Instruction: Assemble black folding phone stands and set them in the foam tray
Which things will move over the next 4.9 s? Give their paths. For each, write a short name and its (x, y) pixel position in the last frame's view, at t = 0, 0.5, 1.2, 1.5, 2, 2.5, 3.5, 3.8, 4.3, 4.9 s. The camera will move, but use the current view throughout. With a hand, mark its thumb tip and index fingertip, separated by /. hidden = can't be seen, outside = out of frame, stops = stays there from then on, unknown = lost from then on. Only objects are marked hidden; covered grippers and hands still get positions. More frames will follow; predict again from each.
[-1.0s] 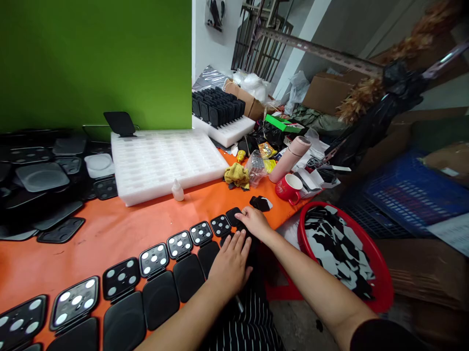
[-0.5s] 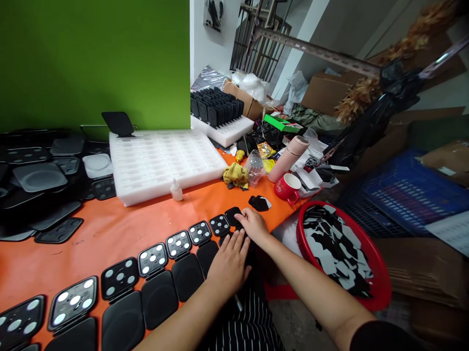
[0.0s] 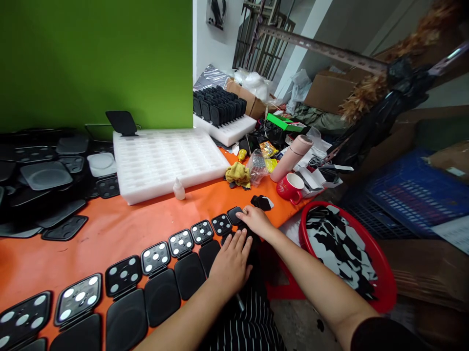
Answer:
black square pad: hidden hidden hidden hidden hidden (260, 202) (220, 224) stops
right hand: (239, 213)/(246, 219) (237, 214)/(245, 217) (244, 212)/(243, 213) (240, 229)/(234, 223) (246, 211)/(240, 208) (265, 207)/(267, 206) (223, 219)/(228, 222) stops

